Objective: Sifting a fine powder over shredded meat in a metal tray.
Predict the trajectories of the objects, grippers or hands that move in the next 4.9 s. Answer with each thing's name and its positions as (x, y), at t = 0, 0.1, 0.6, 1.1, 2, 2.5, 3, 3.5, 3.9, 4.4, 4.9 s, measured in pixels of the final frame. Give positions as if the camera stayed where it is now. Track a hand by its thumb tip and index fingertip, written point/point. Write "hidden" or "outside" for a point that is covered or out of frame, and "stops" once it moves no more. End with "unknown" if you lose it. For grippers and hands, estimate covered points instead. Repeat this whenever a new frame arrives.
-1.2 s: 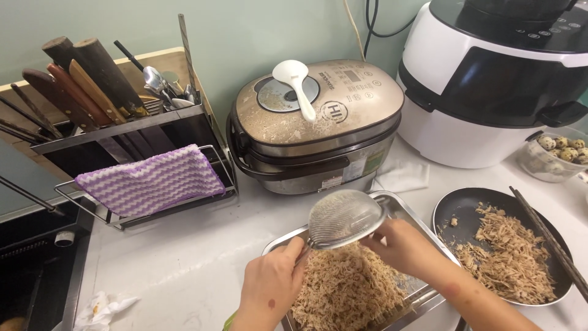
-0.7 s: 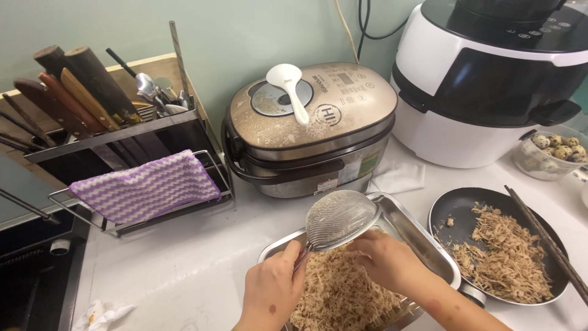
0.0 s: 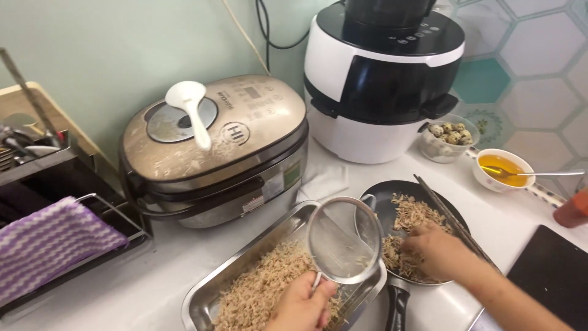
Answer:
metal mesh strainer with green handle: (345, 240) (356, 241) (360, 238) (351, 241) (288, 234) (290, 233) (290, 235) (264, 238) (298, 252) (305, 245) (302, 245)
handful of shredded meat: (411, 248) (412, 250) (416, 224) (347, 251) (288, 251) (288, 251) (286, 244) (263, 246) (293, 261) (294, 255) (307, 256)
left hand: (331, 287)/(334, 292) (343, 285)/(343, 292) (350, 280)/(350, 287) (342, 278)/(348, 287) (282, 276)/(284, 284) (283, 274)/(286, 282) (281, 278)/(287, 286) (257, 282)/(261, 292) (288, 296)/(293, 303) (298, 292)/(303, 300) (295, 287)/(299, 296)
right hand: (418, 261)/(401, 244) (416, 256)/(405, 250) (414, 222)/(407, 216) (353, 254)/(337, 234) (301, 249)/(296, 250) (300, 257)/(292, 256) (311, 237)/(299, 226) (353, 275)/(347, 276) (316, 255)/(307, 249) (307, 244)/(292, 232) (312, 253)/(305, 250)

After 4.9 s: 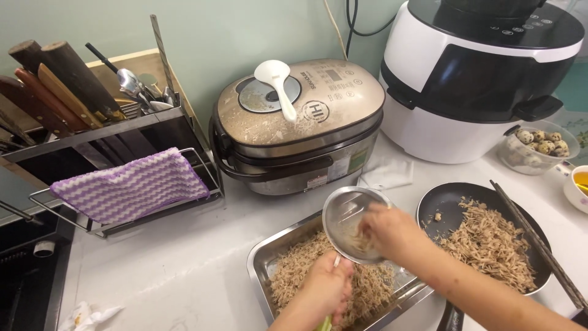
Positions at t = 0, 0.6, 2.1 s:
handful of shredded meat: (361, 237) (349, 233) (349, 232)
right hand: (366, 235)/(360, 231) (357, 245)/(355, 246) (349, 227)/(351, 228)

